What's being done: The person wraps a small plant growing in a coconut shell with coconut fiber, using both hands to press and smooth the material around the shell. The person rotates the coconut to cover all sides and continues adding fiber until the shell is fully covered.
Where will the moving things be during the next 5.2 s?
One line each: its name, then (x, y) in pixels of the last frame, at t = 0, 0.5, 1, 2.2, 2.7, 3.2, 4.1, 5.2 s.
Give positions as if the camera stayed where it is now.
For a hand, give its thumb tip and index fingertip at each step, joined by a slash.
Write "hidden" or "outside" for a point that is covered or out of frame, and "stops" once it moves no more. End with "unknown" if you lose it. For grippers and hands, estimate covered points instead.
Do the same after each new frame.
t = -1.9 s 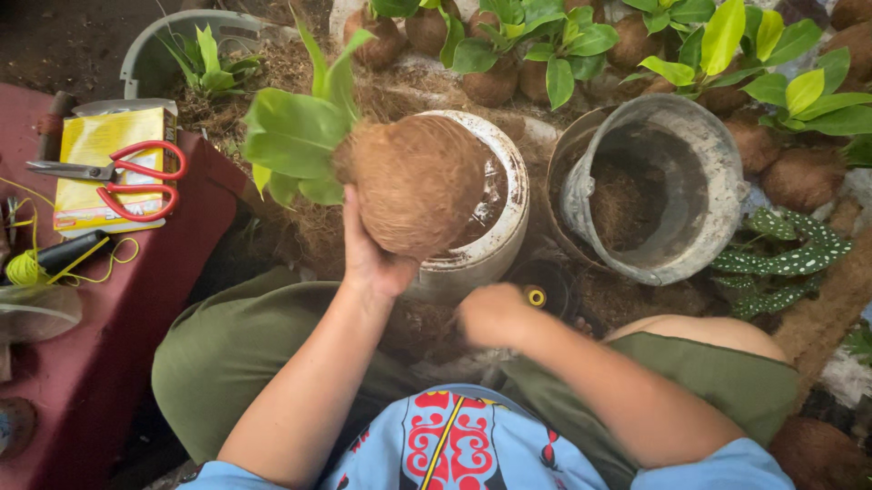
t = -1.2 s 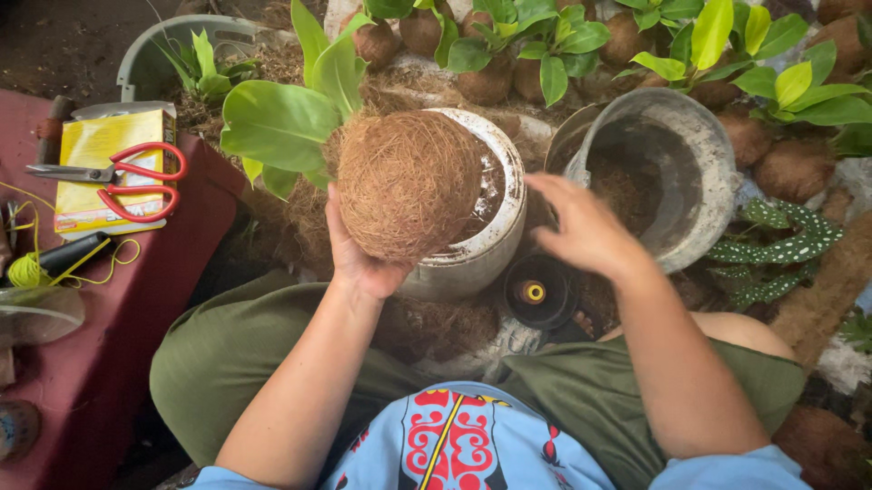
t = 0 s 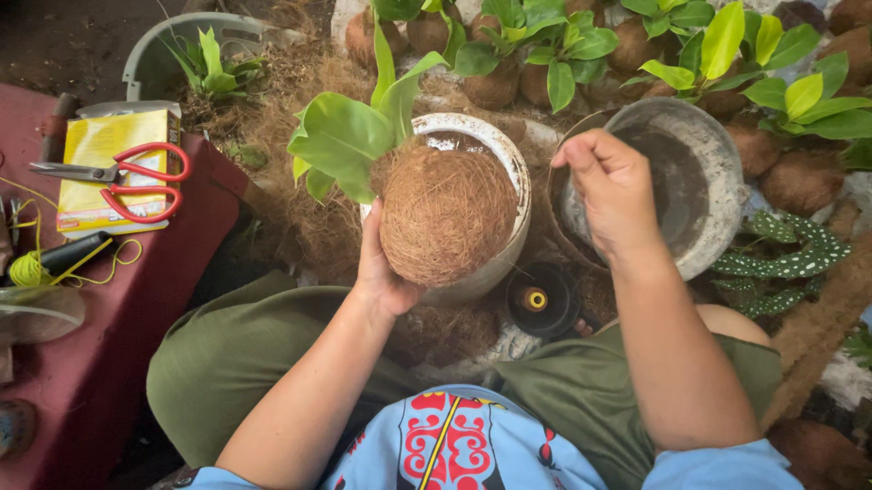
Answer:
coconut fiber ball with leafy plant: (444, 215) (449, 218) (453, 225) (453, 221) (428, 198) (442, 212) (430, 195) (439, 209)
thin wrapping thread: (538, 176) hidden hidden (513, 179) hidden hidden hidden hidden
left hand: (371, 200)/(432, 191) (380, 204)/(433, 198) (399, 211)/(440, 211) (371, 213)/(441, 204) (360, 213)/(405, 190) (386, 217)/(427, 210) (365, 209)/(404, 191) (373, 213)/(414, 197)
right hand: (570, 145)/(560, 163) (605, 170)/(577, 196) (531, 193)/(508, 201) (524, 181)/(516, 189) (463, 273)/(463, 274) (467, 237)/(474, 234) (445, 282)/(453, 283) (466, 286)/(471, 285)

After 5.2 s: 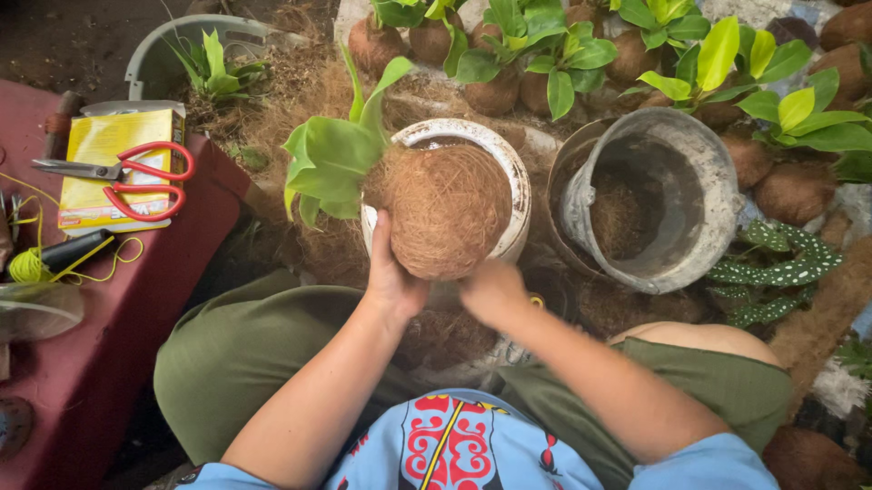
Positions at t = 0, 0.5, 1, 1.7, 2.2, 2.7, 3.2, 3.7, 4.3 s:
coconut fiber ball with leafy plant: (443, 212) (440, 209) (426, 206) (434, 209) (441, 218) (440, 216) (462, 236) (481, 252) (467, 238)
thin wrapping thread: hidden hidden hidden hidden hidden (530, 196) (570, 179) (586, 158) hidden
left hand: (378, 215)/(418, 200) (375, 214)/(420, 199) (350, 206)/(419, 190) (355, 206)/(419, 190) (362, 207)/(427, 194) (362, 206)/(430, 196) (391, 214)/(452, 208) (419, 226)/(470, 230) (390, 226)/(450, 219)
right hand: (467, 289)/(473, 288) (440, 309)/(446, 310) (530, 231)/(524, 230) (504, 235)/(503, 232) (595, 161)/(583, 179) (546, 177)/(540, 191) (644, 123)/(627, 139) (651, 121)/(637, 133) (554, 168)/(548, 177)

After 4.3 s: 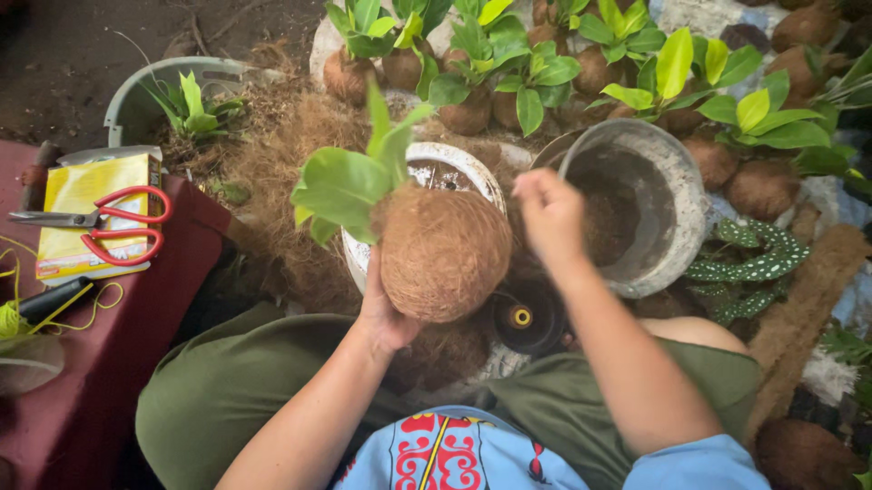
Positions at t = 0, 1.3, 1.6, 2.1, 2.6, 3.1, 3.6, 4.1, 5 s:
coconut fiber ball with leafy plant: (444, 253) (424, 224) (435, 234) (447, 242) (416, 223) (427, 229) (440, 239) (423, 218) (448, 248)
left hand: (368, 247)/(428, 236) (381, 245)/(394, 216) (389, 247)/(403, 220) (387, 239)/(431, 231) (353, 238)/(401, 210) (383, 240)/(405, 223) (371, 244)/(421, 226) (365, 233)/(409, 215) (374, 233)/(437, 226)
right hand: (522, 182)/(518, 190) (440, 294)/(444, 290) (496, 222)/(499, 220) (512, 202)/(513, 200) (468, 272)/(465, 271) (438, 287)/(439, 283) (503, 225)/(500, 216) (425, 307)/(432, 309) (522, 190)/(522, 192)

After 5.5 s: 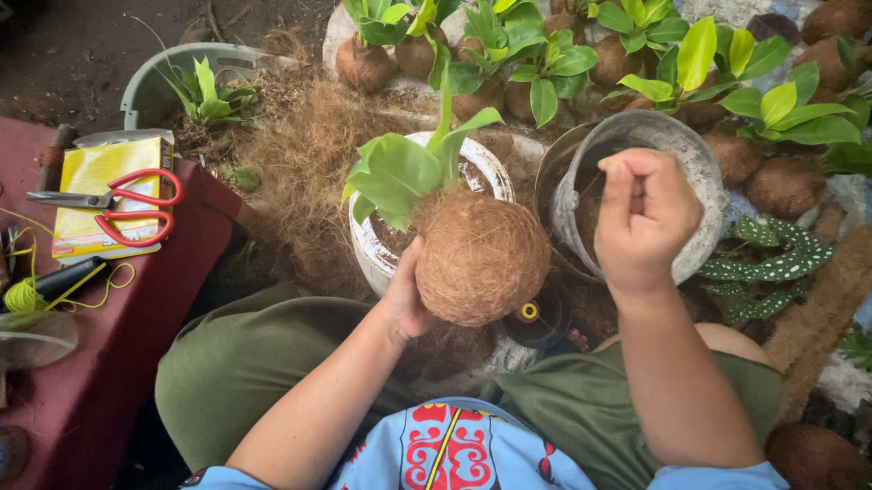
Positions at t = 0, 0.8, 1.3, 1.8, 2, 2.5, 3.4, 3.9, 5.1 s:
coconut fiber ball with leafy plant: (480, 259) (472, 251) (433, 218) (447, 221) (455, 230) (454, 233) (412, 209) (403, 211) (425, 215)
left hand: (413, 234)/(469, 234) (399, 232)/(458, 227) (369, 229)/(418, 207) (397, 230)/(426, 219) (399, 232)/(437, 228) (383, 235)/(438, 223) (346, 216)/(410, 196) (351, 213)/(419, 193) (359, 229)/(409, 205)
right hand: (616, 160)/(613, 174) (574, 175)/(573, 179) (496, 252)/(498, 248) (462, 287)/(464, 284) (534, 215)/(534, 213) (501, 254)/(506, 252) (450, 285)/(458, 282) (509, 245)/(510, 247) (460, 286)/(461, 287)

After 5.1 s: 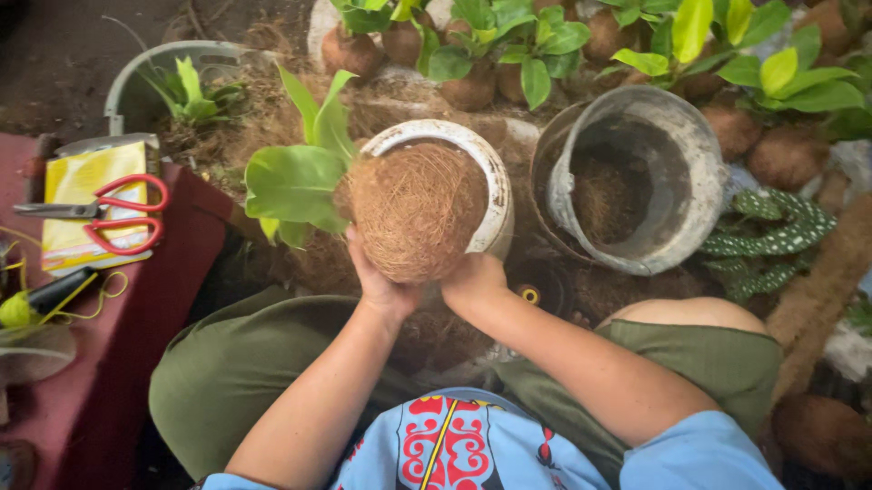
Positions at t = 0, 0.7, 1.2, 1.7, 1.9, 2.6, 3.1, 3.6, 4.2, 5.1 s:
coconut fiber ball with leafy plant: (414, 211) (430, 206) (435, 204) (457, 221) (468, 229) (456, 194) (411, 199) (381, 191) (396, 211) (431, 236)
thin wrapping thread: hidden (511, 274) (511, 274) (511, 274) hidden hidden hidden hidden (514, 214) hidden
left hand: (347, 229)/(398, 202) (357, 192)/(427, 184) (361, 192)/(429, 181) (387, 195)/(448, 189) (394, 197)/(452, 197) (391, 246)/(398, 169) (312, 204)/(387, 185) (280, 199)/(365, 175) (299, 208)/(376, 193) (339, 221)/(411, 208)
right hand: (455, 281)/(457, 282) (693, 398)/(713, 385) (756, 257)/(763, 266) (570, 258)/(585, 207) (570, 250)/(549, 180) (541, 184)/(487, 164) (526, 176)/(484, 153) (509, 216)/(507, 230) (559, 193)/(550, 202) (488, 155)/(490, 152)

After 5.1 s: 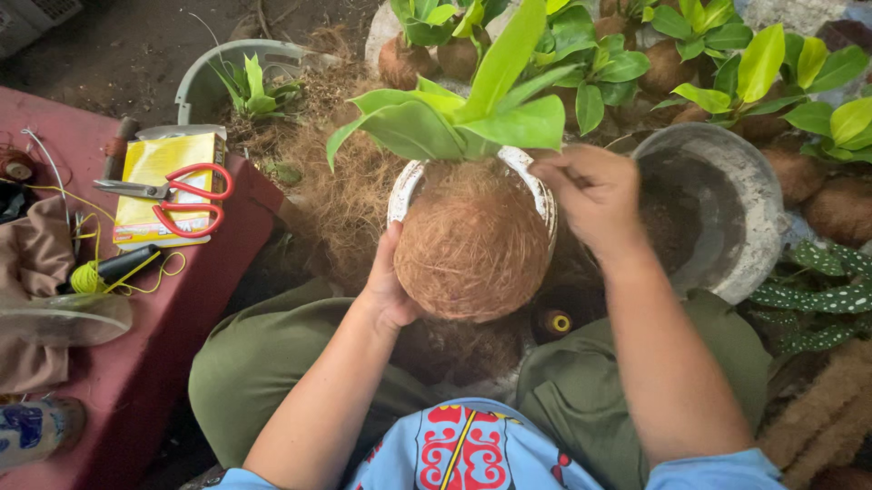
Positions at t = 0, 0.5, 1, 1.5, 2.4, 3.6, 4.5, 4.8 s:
coconut fiber ball with leafy plant: (471, 246) (448, 207) (456, 213) (462, 218) (488, 260) (505, 288) (481, 230) (478, 229)
left hand: (386, 223)/(454, 217) (363, 225)/(420, 195) (377, 222)/(430, 199) (383, 230)/(439, 206) (405, 243)/(467, 225) (430, 255)/(490, 236) (407, 228)/(454, 208) (409, 223)/(455, 204)
right hand: (538, 172)/(540, 169) (484, 242)/(468, 224) (464, 283)/(469, 275) (467, 289)/(472, 291) (531, 185)/(523, 165) (527, 212)/(527, 193) (464, 317)/(470, 314) (505, 278)/(509, 276)

